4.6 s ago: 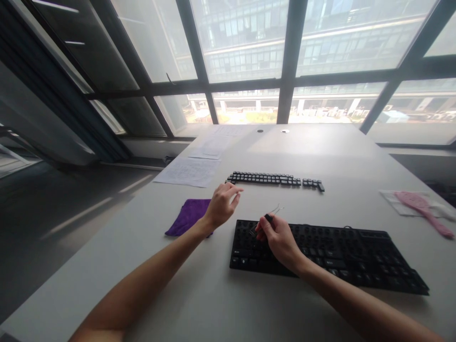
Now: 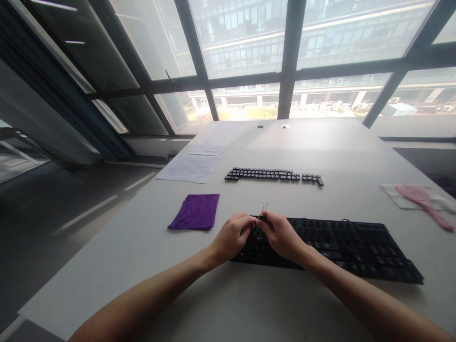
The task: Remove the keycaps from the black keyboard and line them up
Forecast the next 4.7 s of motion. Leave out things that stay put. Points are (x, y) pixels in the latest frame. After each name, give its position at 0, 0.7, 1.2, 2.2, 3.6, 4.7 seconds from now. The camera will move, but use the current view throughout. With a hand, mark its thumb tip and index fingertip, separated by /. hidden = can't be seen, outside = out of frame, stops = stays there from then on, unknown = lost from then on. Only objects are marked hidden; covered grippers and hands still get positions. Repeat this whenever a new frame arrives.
wire keycap puller: (263, 218) (259, 218) (262, 221) (261, 234) (271, 229) (271, 215)
left hand: (250, 226)/(259, 227) (250, 228)/(255, 233) (251, 228)/(257, 233) (247, 234)/(257, 235) (263, 240)/(264, 238) (260, 236)/(265, 233)
right hand: (258, 221)/(262, 228) (254, 222)/(261, 231) (256, 223)/(264, 234) (257, 238)/(259, 243) (263, 230)/(263, 238) (265, 218)/(266, 227)

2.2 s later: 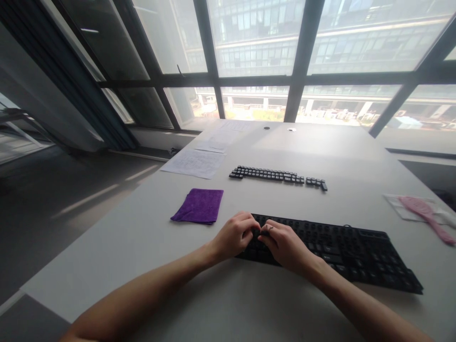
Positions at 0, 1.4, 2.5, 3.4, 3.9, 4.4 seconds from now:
wire keycap puller: (264, 232) (275, 228) (275, 214) (280, 210) stops
black keycap: hidden hidden (268, 227) (247, 179) (244, 177) (244, 175)
left hand: (250, 230)/(260, 233) (266, 237)/(267, 236) (263, 233)/(268, 231) (247, 181)/(248, 180) (246, 179)/(246, 178) (245, 178)/(245, 174)
right hand: (261, 235)/(262, 241) (267, 228)/(267, 235) (270, 216)/(269, 225) (274, 209)/(271, 221) stops

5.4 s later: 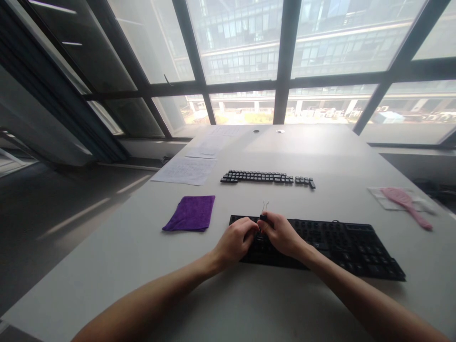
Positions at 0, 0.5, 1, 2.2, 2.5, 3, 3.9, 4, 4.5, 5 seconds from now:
wire keycap puller: (263, 218) (262, 233) (273, 228) (274, 215) (274, 215) (272, 216) (277, 213) (273, 217) (268, 225) (278, 226)
left hand: (254, 231)/(258, 235) (257, 241)/(260, 241) (262, 240)/(265, 238) (241, 186)/(244, 182) (241, 184)/(242, 181) (240, 182)/(241, 178) (250, 197)/(255, 198) (257, 216)/(261, 218) (260, 234)/(263, 239) (270, 242)/(270, 240)
right hand: (259, 221)/(263, 228) (260, 236)/(260, 243) (263, 230)/(265, 236) (267, 217)/(267, 227) (267, 217)/(267, 228) (266, 217)/(267, 228) (271, 215)/(275, 224) (270, 218)/(273, 227) (265, 231)/(270, 238) (270, 230)/(271, 236)

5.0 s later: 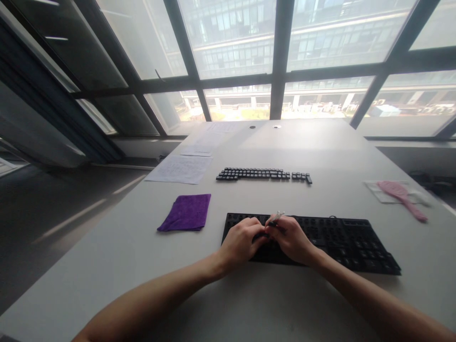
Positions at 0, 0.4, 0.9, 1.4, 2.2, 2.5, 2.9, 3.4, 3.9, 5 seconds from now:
wire keycap puller: (274, 223) (275, 220) (276, 213) (276, 214) (275, 214) (275, 214) (276, 214) (280, 211) (272, 218) (281, 229)
black keycap: hidden hidden (267, 224) (261, 216) (240, 180) stops
left hand: (266, 239)/(266, 238) (266, 238)/(265, 229) (263, 233)/(270, 228) (258, 218)/(260, 213) (240, 181)/(241, 181) (240, 180)/(240, 180) (239, 180)/(240, 178) (255, 214)/(259, 215) (261, 231)/(263, 235) (274, 240)/(270, 240)
right hand: (265, 228)/(267, 234) (269, 223)/(269, 228) (270, 217)/(273, 227) (269, 215)/(271, 225) (268, 215)/(269, 227) (269, 215)/(269, 227) (269, 215)/(269, 226) (274, 213)/(275, 218) (268, 223)/(272, 229) (273, 231)/(273, 237)

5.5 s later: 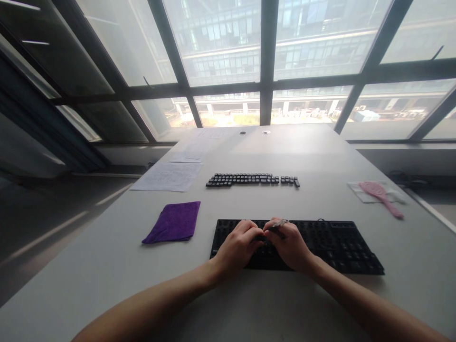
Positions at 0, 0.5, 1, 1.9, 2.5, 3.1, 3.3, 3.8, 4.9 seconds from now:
black keycap: hidden (262, 232) (263, 232) (234, 185) stops
left hand: (261, 242)/(265, 237) (260, 241)/(265, 238) (261, 240)/(266, 239) (236, 187)/(236, 185) (233, 185)/(234, 183) (255, 228)/(263, 230) (259, 234)/(263, 241) (256, 235)/(263, 241) (269, 244)/(269, 242)

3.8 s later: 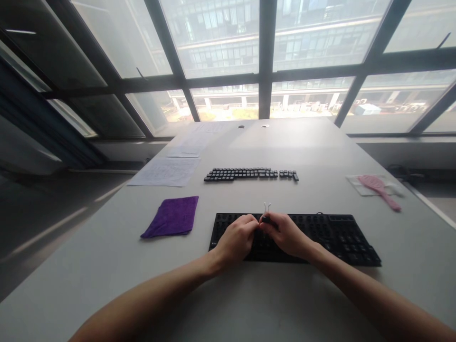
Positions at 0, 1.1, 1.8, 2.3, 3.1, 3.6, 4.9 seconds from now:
wire keycap puller: (266, 219) (277, 228) (278, 216) (280, 210) (281, 208) (280, 208) (275, 215)
black keycap: hidden hidden (268, 225) (268, 223) (240, 190) (237, 184) (236, 179)
left hand: (254, 229)/(261, 235) (267, 237)/(267, 235) (263, 234)/(270, 229) (264, 228)/(268, 228) (242, 191)/(242, 188) (236, 185)/(238, 186) (262, 227)/(267, 229)
right hand: (261, 224)/(263, 229) (269, 229)/(267, 234) (270, 218)/(268, 223) (272, 214)/(271, 222) (274, 209)/(273, 218) (273, 209)/(271, 220) (270, 218)/(273, 226)

